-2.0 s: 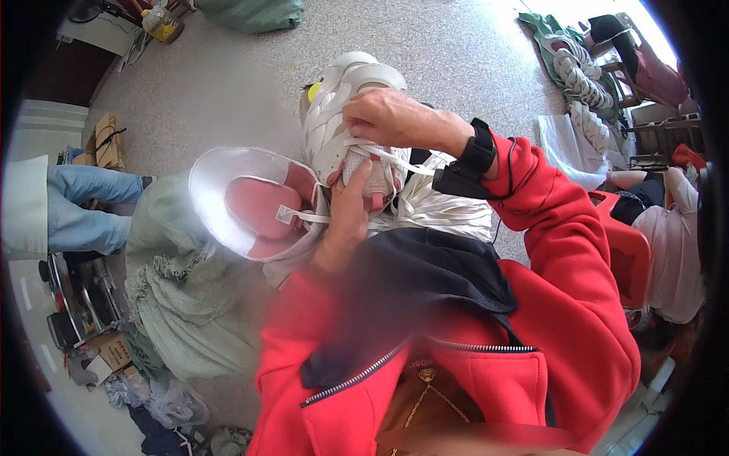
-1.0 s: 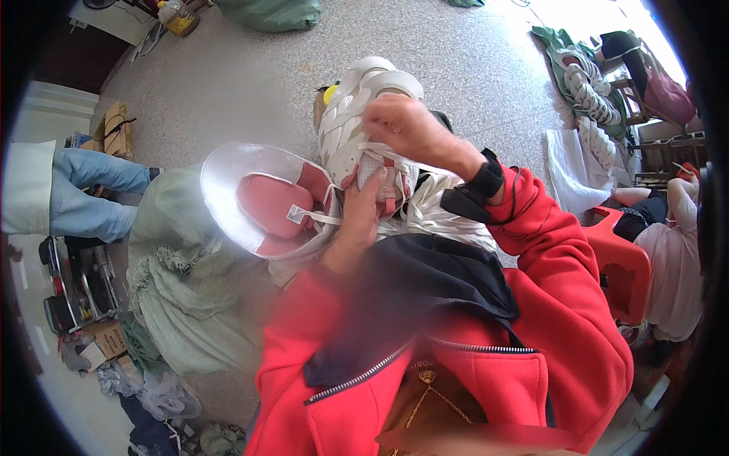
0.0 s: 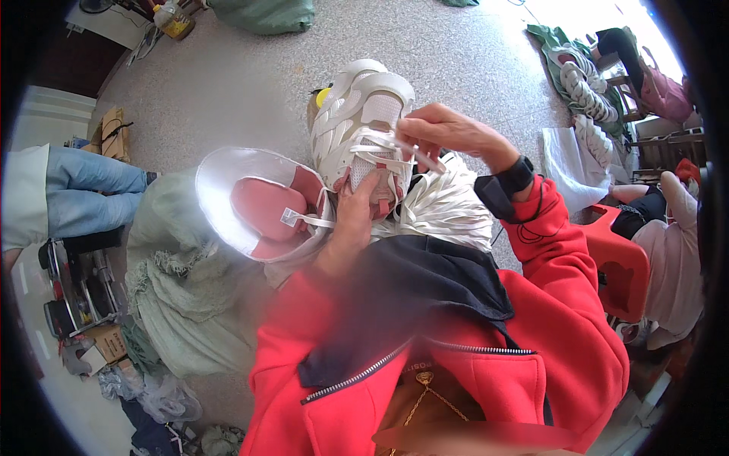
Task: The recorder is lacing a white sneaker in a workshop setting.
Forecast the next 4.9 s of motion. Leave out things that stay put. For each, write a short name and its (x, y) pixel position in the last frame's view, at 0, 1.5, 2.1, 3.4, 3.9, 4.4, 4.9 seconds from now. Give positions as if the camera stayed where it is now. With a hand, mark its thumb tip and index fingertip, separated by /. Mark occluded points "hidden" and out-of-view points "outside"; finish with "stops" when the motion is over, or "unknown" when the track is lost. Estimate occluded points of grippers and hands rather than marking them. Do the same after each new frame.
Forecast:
white flat shoelace: (393, 144) (407, 135) (383, 143) (374, 140) (376, 138) (375, 136) (372, 134)
left hand: (373, 174)/(373, 161) (377, 185)/(376, 170) (360, 135)/(361, 126) (349, 148)/(347, 138) (360, 143)/(364, 133) (362, 137)/(364, 130) (356, 134)/(360, 126)
right hand: (400, 122)/(403, 146) (454, 78)/(445, 101) (399, 151)/(403, 162) (395, 129)/(389, 126) (391, 132)/(388, 128) (387, 132)/(387, 129) (378, 131)/(378, 131)

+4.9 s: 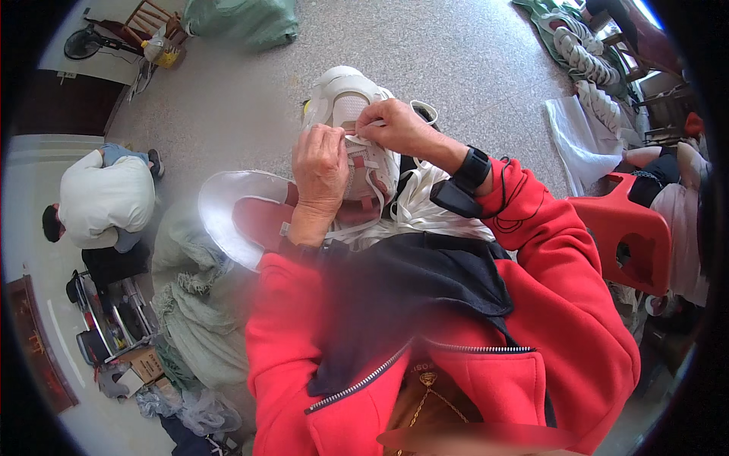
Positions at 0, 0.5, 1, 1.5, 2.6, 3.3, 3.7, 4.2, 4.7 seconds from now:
white flat shoelace: (354, 138) (352, 139) (351, 137) (311, 145) (281, 169) (316, 136) (325, 135) (321, 137) (328, 135)
left hand: (339, 141)/(340, 133) (339, 141)/(339, 133) (349, 146)/(345, 141) (199, 185)/(196, 188) (134, 199)/(139, 203) (317, 141)/(317, 140) (322, 143)/(317, 142) (323, 157)/(315, 140) (326, 154)/(318, 143)
right hand: (360, 133)/(361, 133) (358, 137)/(358, 134) (357, 133)/(359, 133) (373, 121)/(372, 122) (362, 156)/(347, 152) (363, 157)/(348, 139) (367, 155)/(351, 145) (354, 167)/(334, 149) (352, 155)/(342, 143)

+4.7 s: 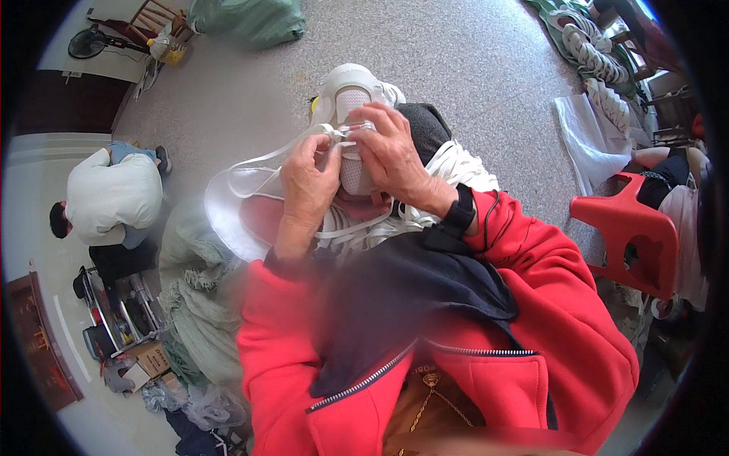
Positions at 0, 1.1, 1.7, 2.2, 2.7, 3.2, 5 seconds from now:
white flat shoelace: (335, 133) (329, 141) (404, 148) (362, 141) (361, 141) (359, 142) (399, 156)
left hand: (333, 153)/(325, 141) (328, 154)/(325, 145) (334, 160)/(326, 155) (321, 126)/(319, 115) (321, 132)/(313, 120) (320, 124)/(314, 110) (351, 156)/(336, 147)
right hand: (359, 154)/(349, 141) (343, 148)/(342, 144) (540, 168)/(540, 169) (406, 150)/(399, 133) (397, 154)/(390, 139) (398, 154)/(390, 140) (477, 172)/(490, 174)

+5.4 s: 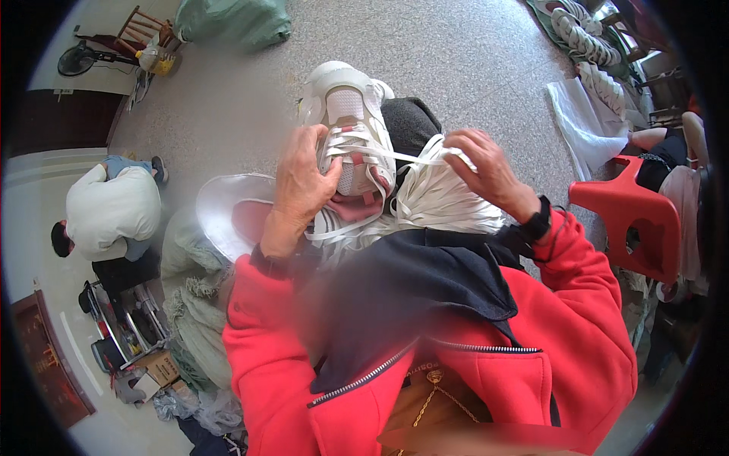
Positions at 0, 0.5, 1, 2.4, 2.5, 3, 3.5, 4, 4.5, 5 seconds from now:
white flat shoelace: (387, 154) (346, 143) (363, 146) (459, 127) (462, 126) (386, 138) (376, 137) (375, 136) (373, 136) (365, 134)
left hand: (334, 159)/(327, 138) (322, 163)/(319, 142) (342, 157)/(341, 142) (359, 158)/(363, 155) (357, 156)/(361, 153) (357, 153)/(360, 151) (358, 154)/(361, 151) (360, 152)/(363, 147) (362, 157)/(365, 151) (358, 151)/(354, 154)
right hand: (449, 158)/(452, 150) (365, 144)/(372, 139) (392, 153)/(393, 151) (622, 150)/(617, 152) (641, 154)/(639, 153) (416, 146)/(408, 145) (382, 142)/(385, 137) (379, 144)/(388, 144) (378, 149)/(380, 144) (370, 166)/(377, 154)

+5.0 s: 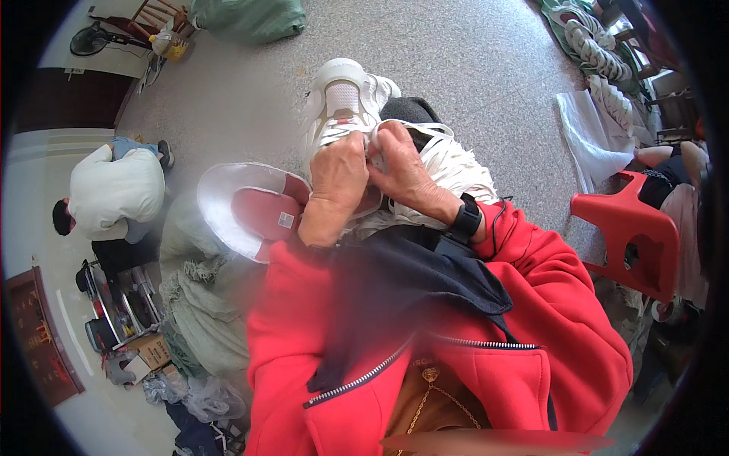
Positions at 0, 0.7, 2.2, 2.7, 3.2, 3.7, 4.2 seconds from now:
white flat shoelace: (367, 130) (366, 146) (301, 174) (283, 196) (257, 195) (435, 120) (431, 135)
left hand: (359, 146)/(355, 149) (345, 156)/(345, 152) (164, 230)/(168, 216) (106, 313)/(113, 312) (55, 348)/(53, 350) (337, 216)/(332, 198) (331, 196)/(340, 189)
right hand: (369, 161)/(377, 150) (377, 157)/(384, 149) (364, 155)/(376, 140) (373, 149)/(372, 133) (334, 143)/(323, 139) (573, 74)/(564, 69) (564, 86)/(556, 77)

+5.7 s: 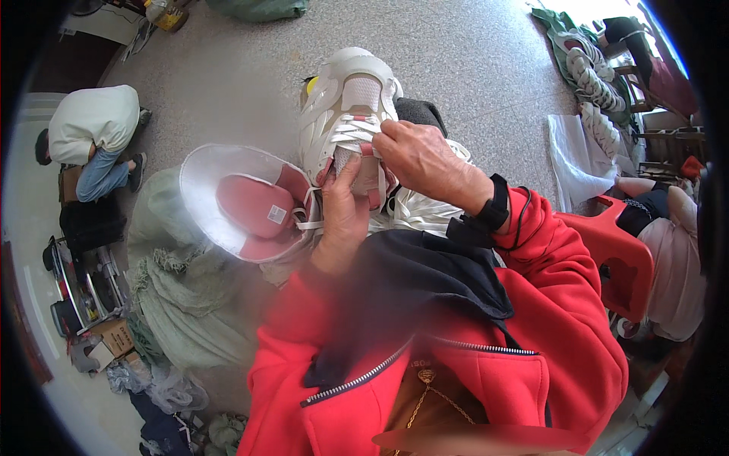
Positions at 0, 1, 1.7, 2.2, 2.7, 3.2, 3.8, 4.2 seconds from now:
white flat shoelace: (362, 133) (367, 140) (346, 134) (374, 142) (308, 160) (350, 143) (304, 140) (283, 127)
left hand: (354, 157)/(361, 143) (364, 160)/(362, 142) (374, 165)/(361, 147) (357, 207)/(350, 191) (137, 225)/(151, 251) (330, 170)/(335, 144) (203, 161)/(211, 142) (106, 160)/(105, 161)
right hand: (384, 155)/(388, 149) (385, 154)/(379, 149) (364, 158)/(355, 147) (349, 234)/(335, 226) (390, 163)/(400, 115) (396, 156)/(398, 123) (355, 143)/(355, 134) (369, 136)/(361, 123)

